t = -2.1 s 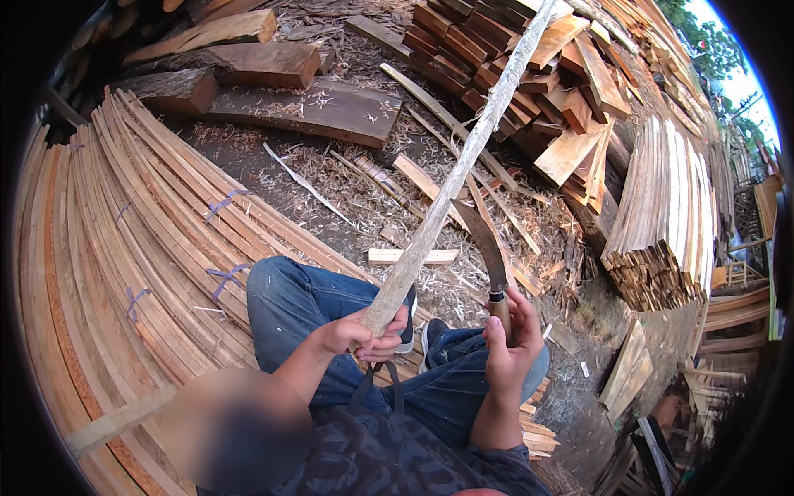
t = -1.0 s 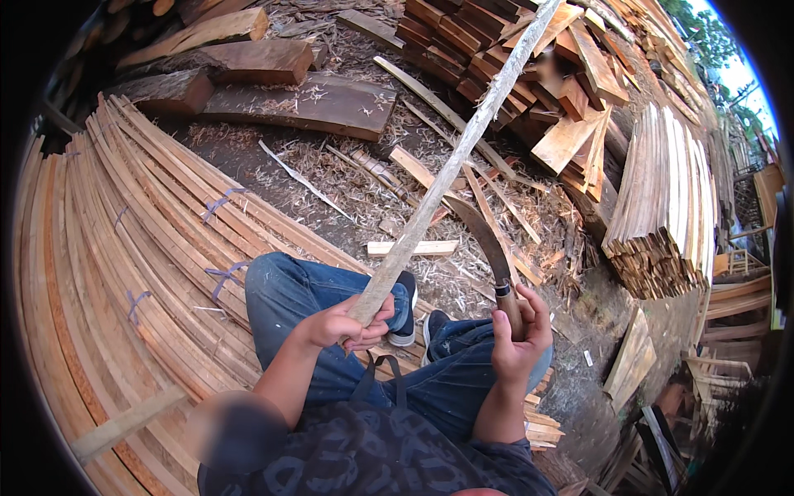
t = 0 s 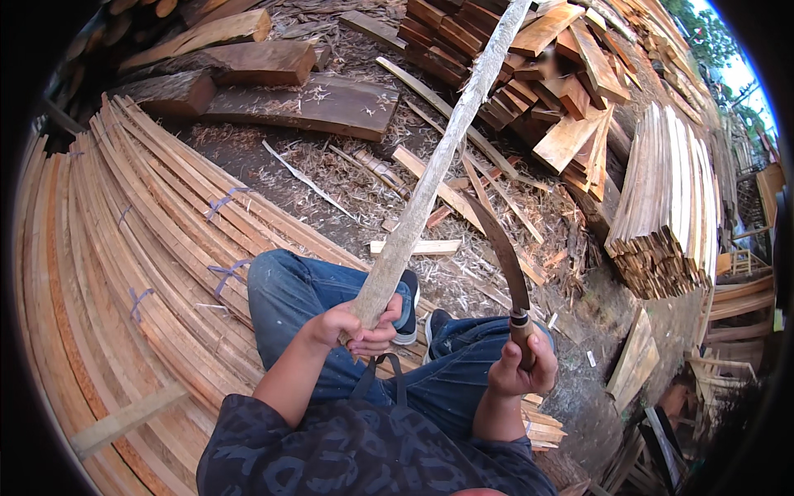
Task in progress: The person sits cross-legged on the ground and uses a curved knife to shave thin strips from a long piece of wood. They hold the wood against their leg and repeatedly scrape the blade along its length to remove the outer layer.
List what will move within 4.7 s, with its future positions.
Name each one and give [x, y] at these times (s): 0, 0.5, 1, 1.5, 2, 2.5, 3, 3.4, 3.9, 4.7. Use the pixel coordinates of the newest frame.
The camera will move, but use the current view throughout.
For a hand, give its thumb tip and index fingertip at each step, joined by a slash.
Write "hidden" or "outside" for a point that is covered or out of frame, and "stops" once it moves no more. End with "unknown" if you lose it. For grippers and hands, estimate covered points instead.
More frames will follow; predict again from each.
long pale wooden slat: [437, 166] [440, 164] [447, 168] [447, 171] [422, 164] [440, 171] [428, 173] [416, 170] [512, 205] [452, 181]
curved knife with wooden handle: [512, 275] [485, 265] [499, 260] [494, 273] [526, 267] [487, 267] [483, 274] [546, 268] [474, 281] [488, 282]
left hand: [359, 339]/[379, 320] [363, 332]/[368, 313] [371, 327]/[374, 310] [360, 341]/[375, 322] [353, 325]/[365, 306] [354, 330]/[365, 309] [350, 337]/[365, 321] [349, 344]/[370, 328] [372, 358]/[390, 340] [365, 341]/[379, 323]
right hand: [508, 342]/[534, 333] [490, 318]/[506, 307] [515, 310]/[520, 286] [496, 330]/[518, 325] [516, 332]/[539, 324] [491, 319]/[507, 310] [490, 327]/[508, 320] [531, 339]/[552, 322] [484, 337]/[505, 327] [493, 338]/[510, 327]

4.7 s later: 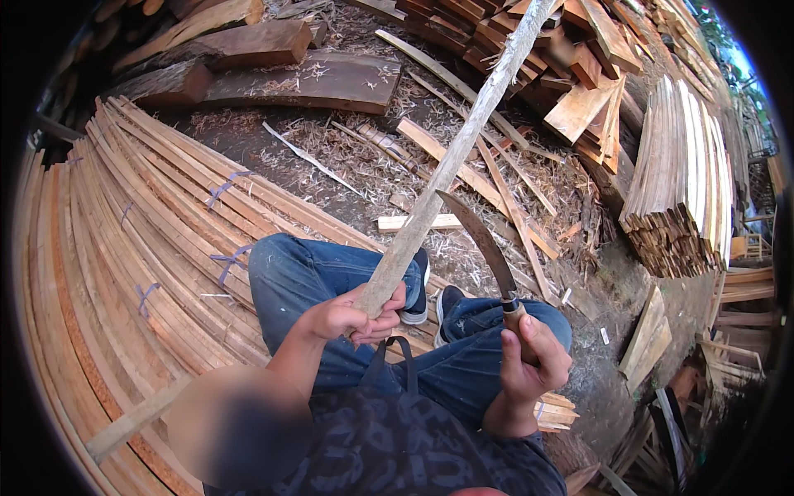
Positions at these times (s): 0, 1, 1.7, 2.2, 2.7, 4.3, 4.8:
long pale wooden slat: [457, 153] [454, 117] [514, 274] [496, 283] [489, 283] [487, 330] [464, 309]
curved knife with wooden handle: [499, 265] [555, 234] [547, 312] [454, 324] [458, 321] [571, 313] [527, 298]
left hand: [367, 331]/[382, 310] [372, 330]/[381, 310] [360, 358]/[376, 339] [368, 360]/[380, 334] [372, 365]/[377, 345] [397, 376]/[403, 352] [410, 358]/[388, 337]
right hand: [505, 327]/[523, 316] [525, 308]/[523, 276] [508, 325]/[517, 317] [459, 343]/[475, 337] [465, 326]/[493, 341] [561, 332]/[574, 355] [517, 311]/[539, 333]

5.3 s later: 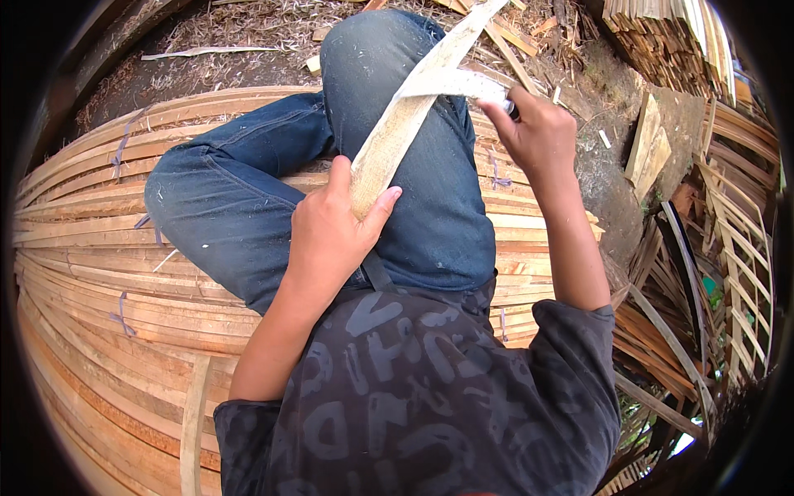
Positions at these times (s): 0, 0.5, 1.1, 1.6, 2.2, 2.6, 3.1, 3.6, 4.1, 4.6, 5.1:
long pale wooden slat: [414, 99] [422, 95] [433, 105] [449, 100] [450, 110] [447, 113] [457, 102] [461, 98] [452, 105] [445, 136] [440, 175]
curved knife with wooden handle: [471, 86] [518, 28] [574, 25] [485, 110] [495, 78] [565, 30] [503, 81] [574, 29] [530, 49] [544, 63] [536, 60]
left hand: [396, 190]/[351, 183] [404, 186]/[357, 177] [418, 192]/[368, 175] [426, 195]/[377, 173] [427, 195]/[382, 173] [426, 196]/[385, 170] [424, 194]/[385, 173] [424, 201]/[388, 174] [421, 210]/[376, 176] [392, 252]/[346, 171] [360, 368]/[324, 301]
right hand: [471, 107]/[514, 117] [513, 44]/[551, 66] [559, 50]/[565, 78] [488, 119]/[518, 119] [499, 95]/[526, 99] [552, 47]/[572, 76] [514, 84]/[538, 92] [571, 58]/[583, 85] [494, 67]/[500, 88] [478, 76]/[510, 89] [471, 77]/[502, 89]

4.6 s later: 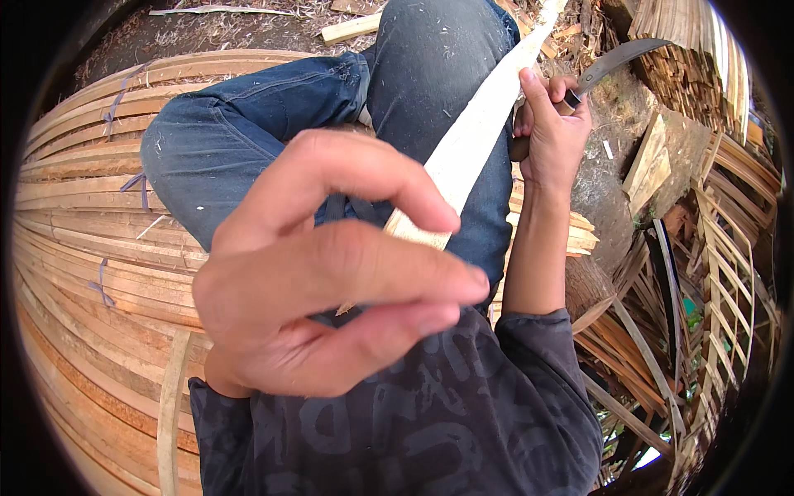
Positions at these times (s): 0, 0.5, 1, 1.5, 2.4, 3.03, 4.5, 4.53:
long pale wooden slat: [479, 126] [468, 165] [475, 138] [454, 128] [426, 117] [461, 117] [466, 106] [467, 108]
curved knife with wooden handle: [593, 74] [585, 70] [584, 67] [476, 134] [371, 215] [474, 128] [492, 117] [473, 134]
left hand: [462, 253]/[420, 149] [432, 392]/[408, 318] [454, 248]/[474, 242] [400, 260]/[418, 238] [302, 245]/[300, 240] [415, 219]/[410, 219] [440, 194]/[439, 203] [439, 195]/[439, 203]
right hand: [525, 72]/[553, 91] [517, 72]/[544, 89] [514, 71]/[537, 93] [486, 160]/[510, 181] [379, 240]/[431, 237] [507, 149]/[550, 166] [487, 138]/[527, 148] [479, 140]/[523, 148]

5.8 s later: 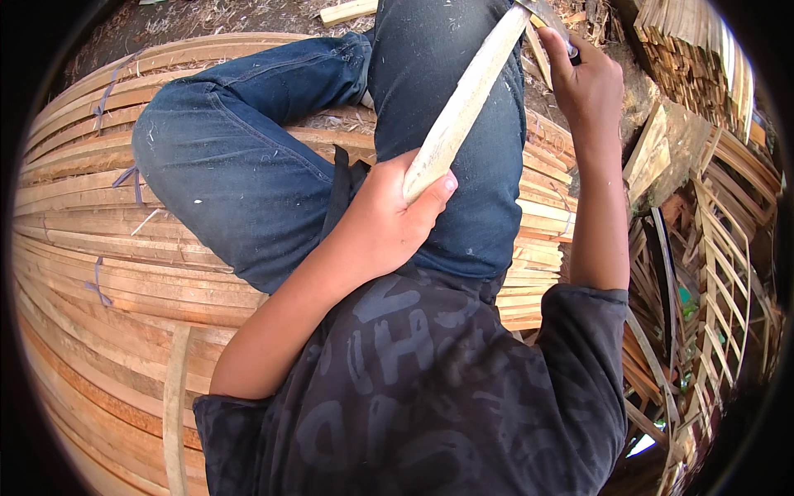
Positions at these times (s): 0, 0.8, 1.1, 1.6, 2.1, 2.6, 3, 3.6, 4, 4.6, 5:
long pale wooden slat: [471, 93] [487, 74] [484, 78] [481, 87] [488, 94] [479, 88] [476, 93] [479, 107] [485, 89] [486, 85] [489, 84]
curved knife with wooden handle: [547, 19] [484, 90] [521, 46] [605, 22] [514, 65] [497, 112] [536, 73] [525, 90] [573, 31] [582, 38] [579, 30]
left hand: [454, 182]/[450, 190] [457, 176]/[456, 184] [465, 174]/[464, 184] [466, 175]/[464, 187] [458, 183]/[448, 187] [435, 186]/[401, 146] [451, 180]/[405, 149] [455, 188]/[398, 163] [474, 165]/[414, 147] [471, 164]/[413, 146] [478, 161]/[418, 140]
right hand: [527, 40]/[559, 55] [508, 75]/[552, 76] [531, 53]/[561, 64] [567, 17]/[590, 42] [513, 92]/[538, 105] [486, 139]/[540, 141] [530, 91]/[578, 113] [521, 115]/[557, 130] [566, 54]/[604, 74] [573, 61]/[594, 80] [562, 44]/[585, 59]

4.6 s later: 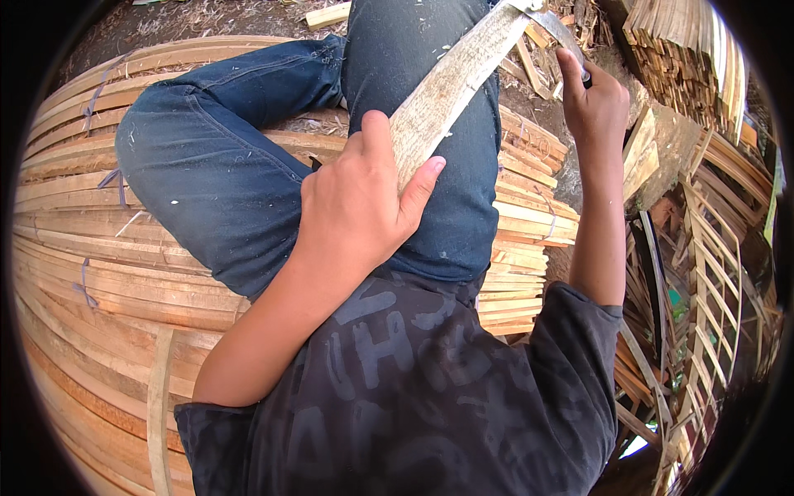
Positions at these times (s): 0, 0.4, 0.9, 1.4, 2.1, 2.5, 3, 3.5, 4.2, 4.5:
long pale wooden slat: [454, 82] [458, 80] [457, 74] [470, 72] [459, 74] [451, 73] [450, 66] [437, 61] [442, 50] [444, 55]
curved knife with wooden handle: [561, 33] [557, 26] [558, 22] outside [594, 21] [564, 22] [567, 21] [562, 3] [544, 13] [526, 19]
left hand: [439, 163]/[380, 146] [446, 159]/[385, 139] [446, 153]/[387, 139] [449, 151]/[392, 136] [445, 155]/[388, 137] [442, 154]/[386, 137] [435, 150]/[380, 137] [429, 147]/[375, 133] [423, 144]/[373, 128] [422, 143]/[372, 129]
right hand: [550, 56]/[575, 77] [538, 39]/[565, 56] [538, 48]/[562, 56] [589, 10]/[588, 47] [565, 15]/[578, 51] [549, 27]/[564, 51] [539, 60]/[552, 67] [541, 38]/[557, 55] [524, 51]/[540, 67] [521, 48]/[538, 69]

